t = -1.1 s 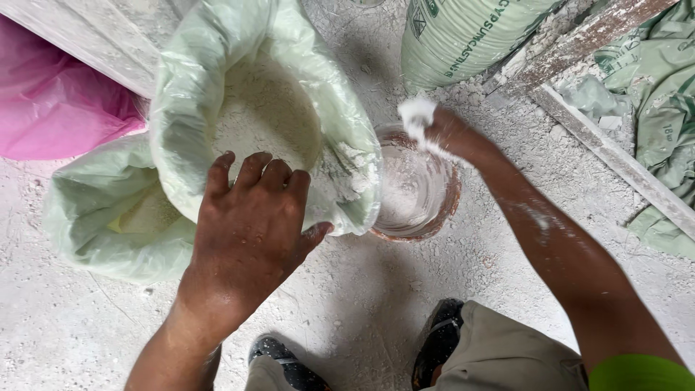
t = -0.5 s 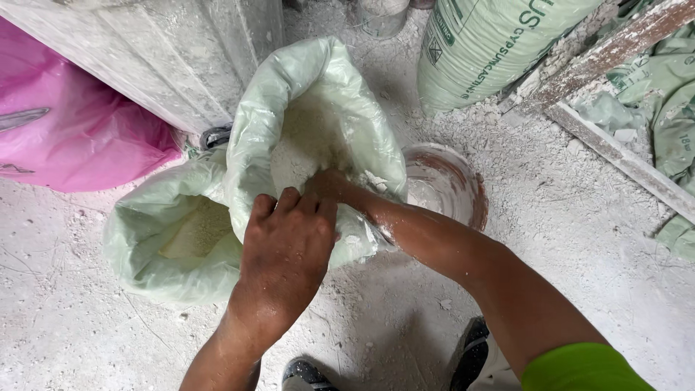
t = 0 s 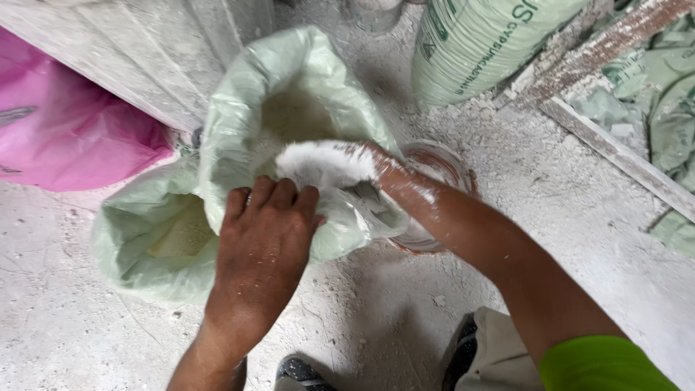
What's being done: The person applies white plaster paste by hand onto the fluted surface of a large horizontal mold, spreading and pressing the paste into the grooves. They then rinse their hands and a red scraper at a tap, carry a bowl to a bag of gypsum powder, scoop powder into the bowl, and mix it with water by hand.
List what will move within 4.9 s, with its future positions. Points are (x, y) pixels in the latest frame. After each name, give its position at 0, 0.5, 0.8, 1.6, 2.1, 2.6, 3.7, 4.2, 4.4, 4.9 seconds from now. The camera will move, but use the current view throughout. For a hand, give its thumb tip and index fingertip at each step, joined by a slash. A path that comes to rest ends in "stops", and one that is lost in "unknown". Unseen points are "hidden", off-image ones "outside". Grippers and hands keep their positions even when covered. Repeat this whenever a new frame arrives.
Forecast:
left hand: (321, 221)/(308, 204) (308, 178)/(301, 170) (320, 187)/(314, 176) (398, 245)/(364, 236) (402, 251)/(395, 249) (399, 252)/(403, 257) (398, 248)/(396, 251) (397, 246)/(392, 245) stops
right hand: (297, 172)/(289, 167) (408, 194)/(403, 185) (400, 215)/(400, 205) (402, 221)/(397, 186) (392, 226)/(392, 210) (403, 206)/(404, 195) (413, 213)/(417, 206) (402, 207)/(407, 211) (389, 218)/(383, 210) (403, 209)/(404, 205)

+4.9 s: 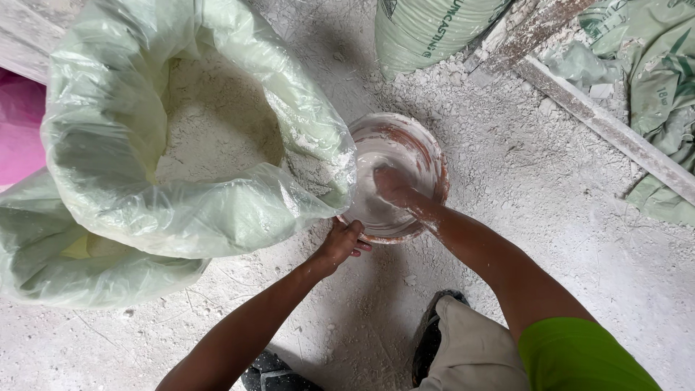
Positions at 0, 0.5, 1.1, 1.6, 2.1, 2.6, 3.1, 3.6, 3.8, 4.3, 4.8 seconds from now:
left hand: (360, 223)/(361, 224) (361, 223)/(364, 226) (360, 223)/(366, 231) (362, 220)/(364, 226) (362, 221)/(366, 230) (363, 223)/(347, 215) (350, 228)/(313, 211) (365, 258)/(359, 214) (341, 231)/(341, 186) (214, 184)/(199, 148) (203, 176)/(175, 142)
right hand: (371, 185)/(372, 180) (363, 193)/(362, 186) (364, 187)/(364, 180) (350, 201)/(347, 195) (368, 183)/(369, 184) (355, 208)/(345, 195) (362, 188)/(365, 183) (354, 187)/(354, 183) (353, 184)/(352, 181) (381, 124)/(375, 120) (226, 109)/(224, 107)

